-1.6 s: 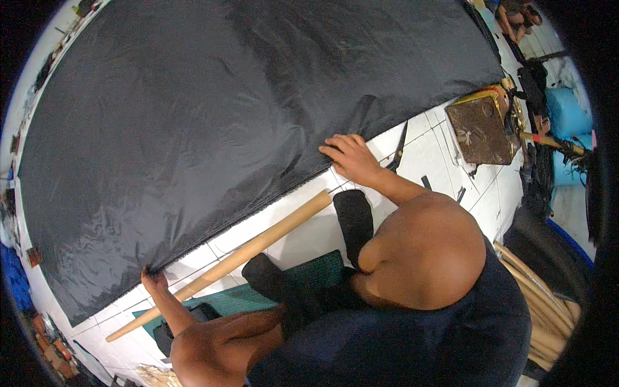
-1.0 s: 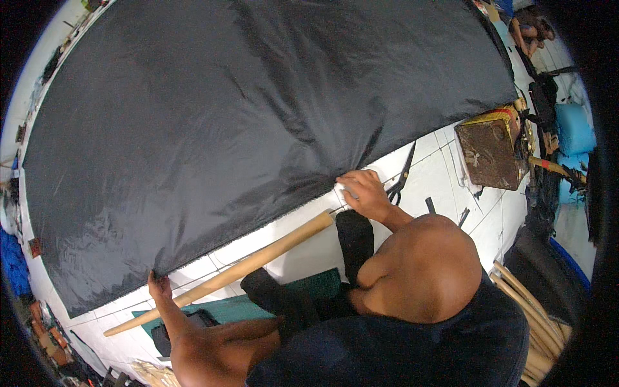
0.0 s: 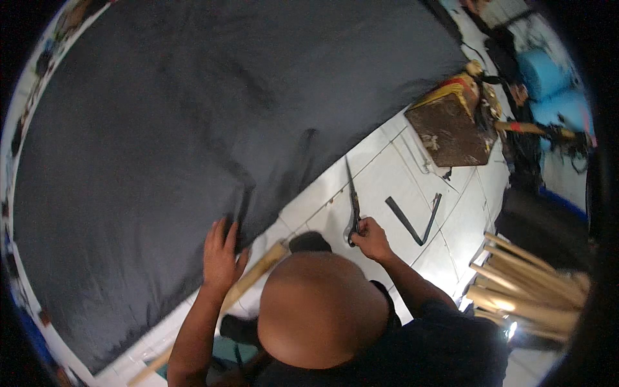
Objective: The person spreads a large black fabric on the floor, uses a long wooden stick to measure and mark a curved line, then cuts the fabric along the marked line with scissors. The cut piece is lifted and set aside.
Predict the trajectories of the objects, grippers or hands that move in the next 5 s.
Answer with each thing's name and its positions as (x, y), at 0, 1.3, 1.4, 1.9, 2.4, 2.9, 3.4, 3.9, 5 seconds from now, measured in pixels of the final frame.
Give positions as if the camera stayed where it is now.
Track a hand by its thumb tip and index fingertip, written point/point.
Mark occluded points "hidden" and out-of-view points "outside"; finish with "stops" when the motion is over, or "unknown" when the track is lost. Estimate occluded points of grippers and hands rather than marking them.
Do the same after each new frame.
black-handled scissors: (354, 205) (299, 236) (294, 231) (287, 223) (272, 210) (265, 203) (247, 181) (224, 151) (192, 116)
left hand: (242, 251)/(233, 226) (276, 239)/(270, 213) (277, 239)/(270, 214) (279, 240)/(272, 214) (280, 240)/(272, 215) (281, 240)/(272, 216) (280, 242)/(272, 216) (284, 242)/(271, 211) (296, 241)/(286, 212)
right hand: (352, 237)/(361, 231) (338, 303)/(342, 300) (338, 302)/(342, 300) (295, 243)/(305, 247) (282, 228)/(297, 236) (273, 219)/(289, 224) (251, 194)/(271, 203) (226, 167)/(246, 176) (193, 127)/(212, 139)

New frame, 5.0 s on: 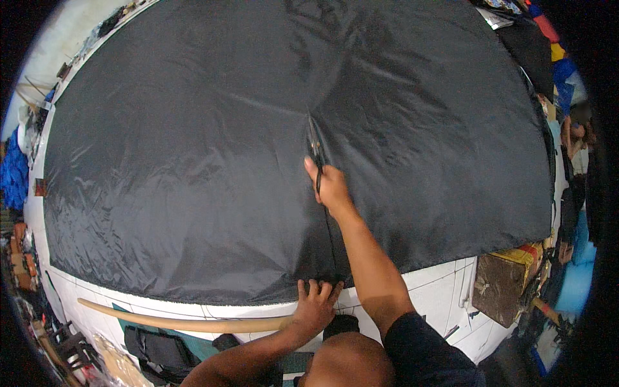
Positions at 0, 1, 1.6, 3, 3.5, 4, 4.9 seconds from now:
black-handled scissors: (316, 155) (304, 69) (305, 73) (290, 10) (290, 11) outside outside
left hand: (333, 310)/(341, 283) (335, 291)/(340, 264) (311, 125)/(286, 99) (317, 141)/(294, 117) (274, 17)/(258, 11) (278, 22)/(261, 13) (282, 30)/(264, 23)
right hand: (305, 159)/(316, 180) (291, 72)/(300, 93) (293, 79)/(302, 99) (280, 14)/(291, 25) (280, 15)/(289, 27) (282, 1)/(290, 13) outside

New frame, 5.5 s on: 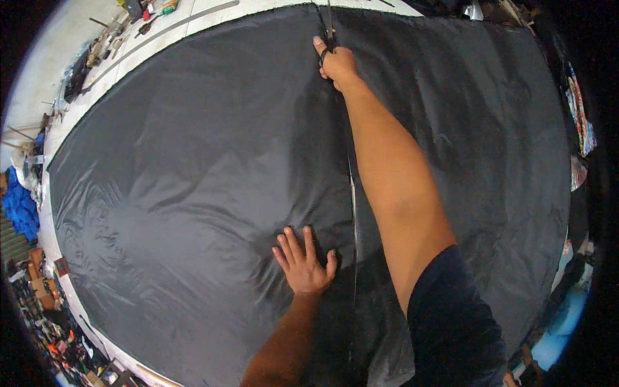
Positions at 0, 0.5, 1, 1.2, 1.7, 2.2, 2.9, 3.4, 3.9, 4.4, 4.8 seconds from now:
black-handled scissors: (331, 35) (426, 289) (406, 328) (405, 333) outside outside outside outside stops
large black fabric sheet: (459, 184) (459, 184) (459, 184) (459, 184) (459, 184) (459, 184) (459, 184) (459, 184) (459, 184) (459, 184) (441, 357)
left hand: (330, 251)/(304, 228) (330, 248)/(304, 225) (324, 235)/(291, 211) (293, 262)/(266, 231) (231, 386)/(227, 384) outside/(248, 386) (253, 378)/(240, 371) (264, 384)/(246, 378) (260, 380)/(244, 375) (244, 382)/(234, 377) outside
right hand: (312, 38)/(320, 57) (405, 287)/(419, 278) (386, 324)/(410, 319) (386, 320)/(408, 315) (396, 376)/(407, 371) (367, 385)/(372, 383) outside outside/(285, 382) outside/(347, 384) outside (369, 386)/(377, 379)

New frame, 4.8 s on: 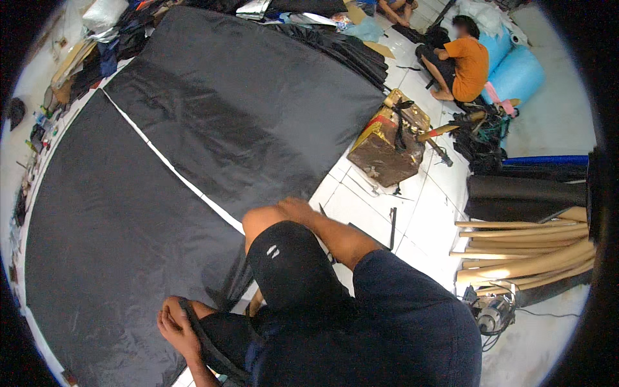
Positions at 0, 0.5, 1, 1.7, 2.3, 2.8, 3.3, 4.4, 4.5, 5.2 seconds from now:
large black fabric sheet: (247, 111) (261, 124) (243, 89) (244, 75) (257, 59) (255, 94) (236, 71) (194, 142) (192, 141) (141, 163)
left hand: (176, 314)/(166, 309) (204, 330)/(191, 325) (258, 323)/(247, 319) (195, 73)/(198, 86) (223, 39)/(235, 63) (225, 64)/(222, 79) (197, 6)/(205, 11) (27, 152)/(36, 153) (24, 155)/(34, 157) unknown
right hand: (279, 215)/(280, 206) (284, 211)/(283, 210) (336, 100)/(326, 114) (379, 45)/(373, 61) (378, 27)/(375, 32) (330, 13)/(338, 26) (201, 1)/outside (103, 350)/(115, 338) (103, 355)/(116, 344) (76, 376)/(85, 375)

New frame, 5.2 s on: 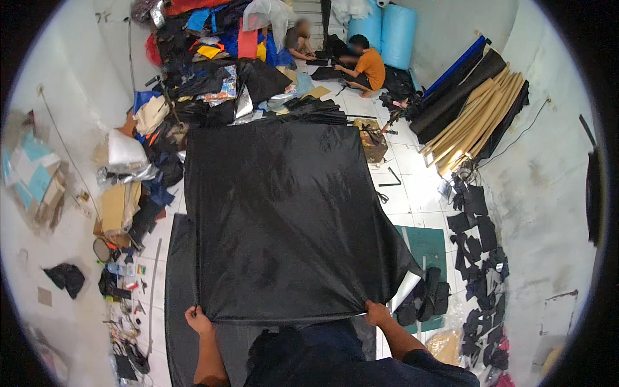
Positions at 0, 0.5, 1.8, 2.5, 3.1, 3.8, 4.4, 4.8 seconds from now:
large black fabric sheet: (288, 223) (284, 273) (261, 362) (256, 373) outside outside outside outside
left hand: (200, 306)/(195, 305) (211, 369)/(204, 367) outside outside outside outside outside outside
right hand: (368, 313)/(369, 308) (374, 359)/(380, 351) outside outside outside outside outside outside

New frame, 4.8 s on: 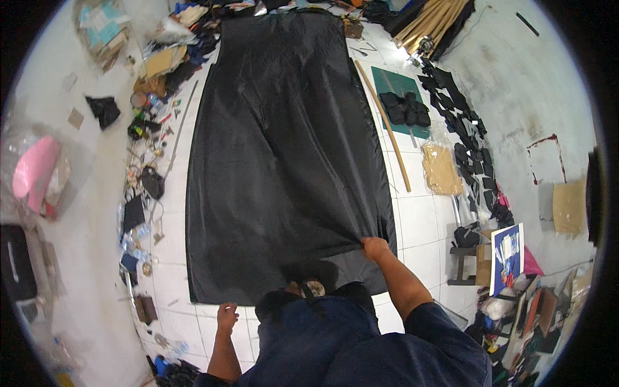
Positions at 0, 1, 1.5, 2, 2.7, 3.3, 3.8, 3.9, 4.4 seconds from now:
large black fabric sheet: (288, 155) (317, 234) (317, 234) (296, 238) (271, 226) (274, 246) (306, 219) (306, 218) (310, 228)
round red metal can: (313, 288) (313, 288) (313, 288) (313, 288) (313, 288) (313, 288) (312, 288) (312, 294) (321, 320)
left hand: (235, 305)/(232, 305) outside (261, 294)/(255, 283) (248, 282)/(238, 275) (219, 287)/(215, 288) (209, 326)/(201, 326) (266, 279)/(264, 272) (262, 280)/(261, 274) (251, 284)/(248, 283)
right hand: (362, 249)/(364, 242) (371, 282)/(370, 275) (356, 274)/(356, 270) (369, 273)/(369, 268) (378, 277)/(381, 272) (347, 277)/(349, 268) (312, 292)/(310, 285) (313, 299)/(310, 293) (321, 326)/(319, 318)

